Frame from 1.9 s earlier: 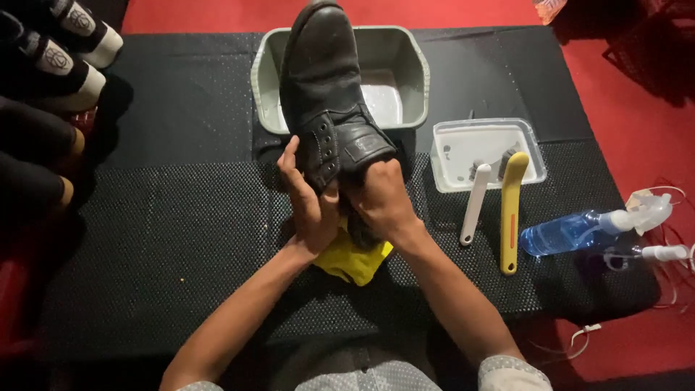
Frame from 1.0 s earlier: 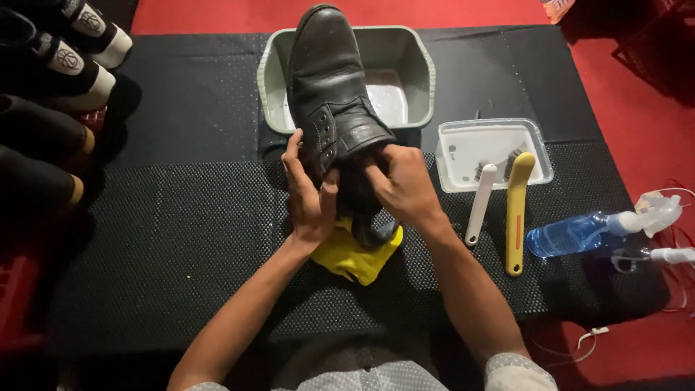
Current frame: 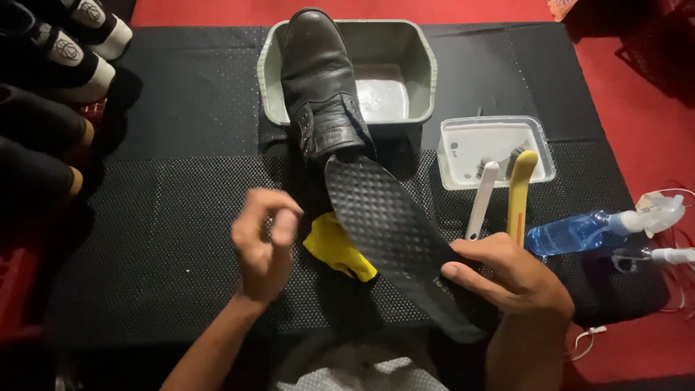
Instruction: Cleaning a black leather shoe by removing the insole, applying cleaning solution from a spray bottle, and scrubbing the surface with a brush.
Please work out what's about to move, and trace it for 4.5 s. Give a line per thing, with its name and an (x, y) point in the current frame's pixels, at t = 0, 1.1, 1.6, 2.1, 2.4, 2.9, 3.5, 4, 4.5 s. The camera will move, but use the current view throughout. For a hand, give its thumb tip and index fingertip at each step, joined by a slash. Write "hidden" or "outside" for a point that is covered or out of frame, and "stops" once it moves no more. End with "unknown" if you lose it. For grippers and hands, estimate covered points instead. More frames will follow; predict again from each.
black leather shoe: (324, 103) (332, 117) (348, 134) (348, 131) (353, 128) (430, 93) (438, 87) (435, 89) (390, 87)
black insole: (397, 241) (221, 141) (216, 145) stops
gray-green plastic basin: (349, 73) (349, 73) (349, 73) (349, 73) (349, 73) (345, 75) (346, 77) (354, 118) (362, 143)
left hand: (288, 209)/(298, 207) (185, 127)/(182, 132) (260, 138)/(263, 124) (273, 143)/(255, 120) (282, 142)/(258, 115) (305, 140)/(304, 119) (325, 123)/(328, 128) (339, 170)/(339, 176) (334, 211)/(336, 195)
right hand: (449, 268)/(451, 283) (350, 212)/(357, 205) (422, 176)/(408, 170) (444, 161)/(408, 162) (449, 162)/(422, 164) (461, 173)/(458, 178) (408, 188)/(461, 184) (403, 198)/(451, 203) (380, 193)/(404, 193)

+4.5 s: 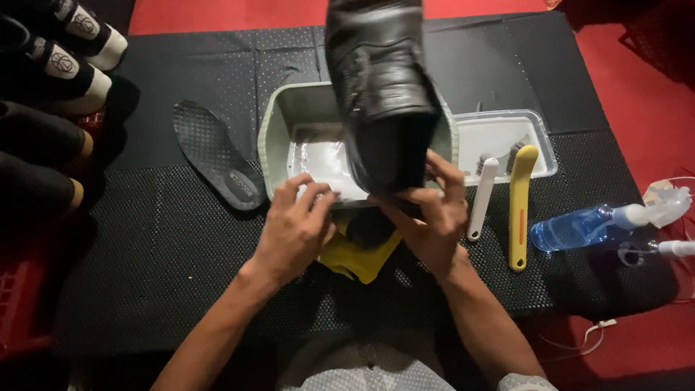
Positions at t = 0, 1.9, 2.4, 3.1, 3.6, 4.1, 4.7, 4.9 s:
black leather shoe: (380, 87) (326, 105) (326, 112) (329, 114) (340, 111) (345, 109) (354, 108) (356, 107)
left hand: (331, 213)/(333, 198) (329, 132)/(291, 97) (328, 133)/(291, 101) (333, 134)/(283, 106) (330, 138)/(288, 112) (324, 140)/(284, 120) (337, 146)/(303, 138) (341, 144)/(320, 140)

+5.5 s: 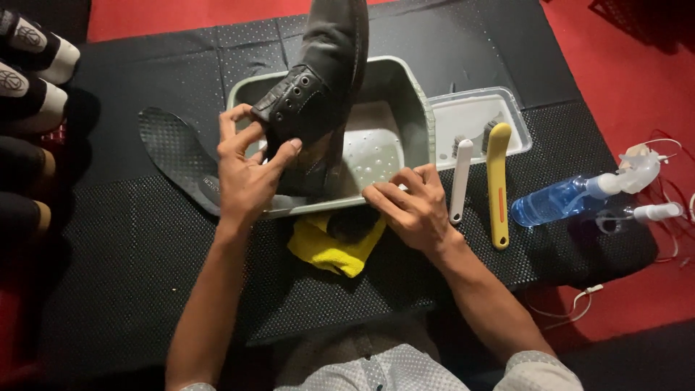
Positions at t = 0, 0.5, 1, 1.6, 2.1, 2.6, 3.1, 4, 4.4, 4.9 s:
black leather shoe: (317, 98) (311, 110) (310, 97) (336, 101) (327, 109) stops
gray-green plastic basin: (331, 136) (318, 158) (322, 139) (315, 138) stops
yellow and gray cloth: (336, 241) (336, 241) (336, 241) (325, 247) (340, 244) (311, 302) (244, 313) (291, 276) (285, 284) (109, 324)
left hand: (297, 140)/(285, 134) (290, 164)/(276, 150) (293, 139)/(279, 129) (333, 166)/(306, 140) (367, 258)/(359, 211) (274, 319)/(282, 284) outside (344, 349)/(307, 320) (264, 319)/(264, 279) (103, 352)/(95, 328)
right hand: (369, 188)/(364, 188) (365, 212)/(356, 210) (357, 184)/(353, 179) (351, 243)/(343, 228) (369, 238)/(358, 230) (370, 288)/(357, 264) (373, 319)/(333, 296) (370, 294)/(367, 292) (346, 309)/(347, 285) (321, 322)/(325, 310)

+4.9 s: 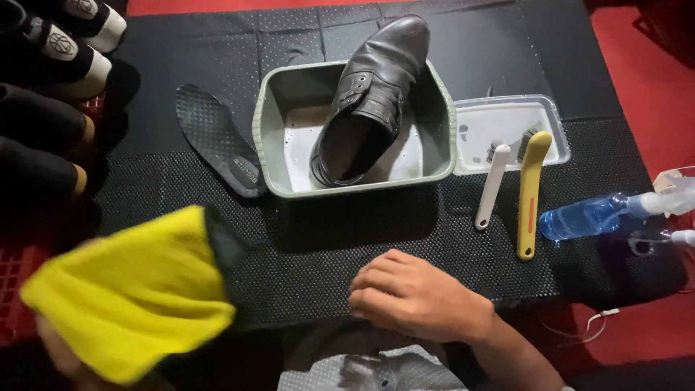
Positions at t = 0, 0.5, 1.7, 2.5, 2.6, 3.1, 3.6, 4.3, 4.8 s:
black leather shoe: (367, 102) (367, 102) (382, 95) (367, 110) (366, 111) (357, 112) stops
gray-green plastic basin: (354, 128) (354, 128) (355, 130) (350, 150) stops
yellow and gray cloth: (136, 291) (155, 246) stops
left hand: (127, 318)/(120, 294) (246, 206)/(233, 189) (399, 141)/(370, 140) (362, 135)/(348, 147) (363, 141)/(340, 147) (335, 147)/(326, 131) (343, 152)/(337, 138) (347, 153)/(333, 144) (340, 149)/(332, 145)
right hand: (351, 312)/(355, 301) (381, 280)/(388, 280) (405, 183)/(398, 172) (403, 207)/(395, 204) (401, 210)/(394, 200) (468, 198)/(477, 183) (469, 212)/(497, 187) (504, 202)/(511, 191) (483, 204)/(499, 192)

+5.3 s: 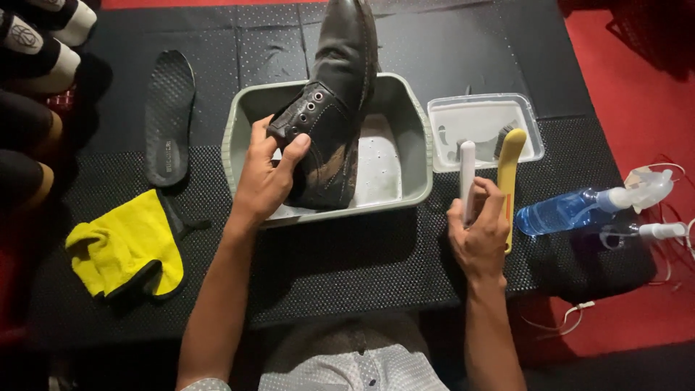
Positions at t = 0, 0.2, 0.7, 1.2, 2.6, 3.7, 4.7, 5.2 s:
white brush: (467, 181) (472, 178) (463, 182) (461, 165) stops
blue spray bottle: (583, 207) (583, 207) (583, 207) (583, 207) (386, 274) (422, 231) (590, 189) (586, 192)
right hand: (457, 201)/(477, 182) (472, 195)/(485, 174) (459, 197)/(474, 185) (584, 207)/(679, 212) (367, 270)/(362, 232) (405, 226)/(402, 177) (589, 173)/(669, 186) (616, 183)/(676, 213)

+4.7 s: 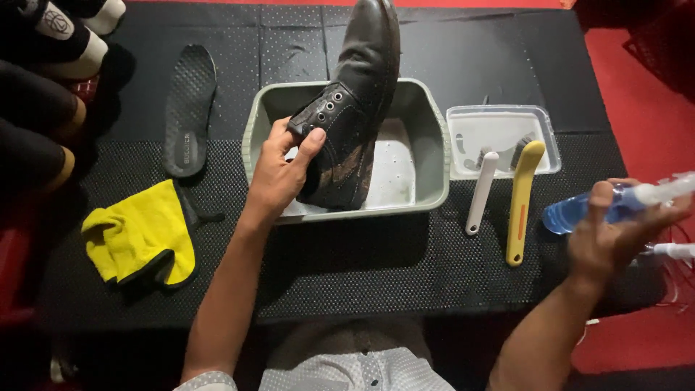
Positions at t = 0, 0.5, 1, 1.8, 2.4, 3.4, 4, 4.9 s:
black leather shoe: (349, 105) (348, 106) (349, 106) (351, 107) (366, 102) (363, 103) (356, 104) (355, 105)
gray-green plastic basin: (346, 148) (346, 148) (346, 148) (350, 150) (370, 148) stops
white brush: (481, 192) (481, 192) (481, 192) (481, 192) (481, 192) (494, 171) (396, 146) (403, 150)
left hand: (319, 132)/(325, 140) (318, 132)/(324, 138) (320, 131)/(323, 132) (323, 129)/(327, 126) (338, 131)/(339, 126) (327, 123)/(335, 124) (318, 127)/(333, 119) (319, 127)/(333, 119)
right hand: (608, 188)/(690, 206) (637, 200)/outside (454, 183)/(461, 174) (441, 167)/(451, 145) (462, 166)/(478, 145) (491, 186)/(499, 172) (409, 159)/(397, 142) (409, 156)/(403, 148)

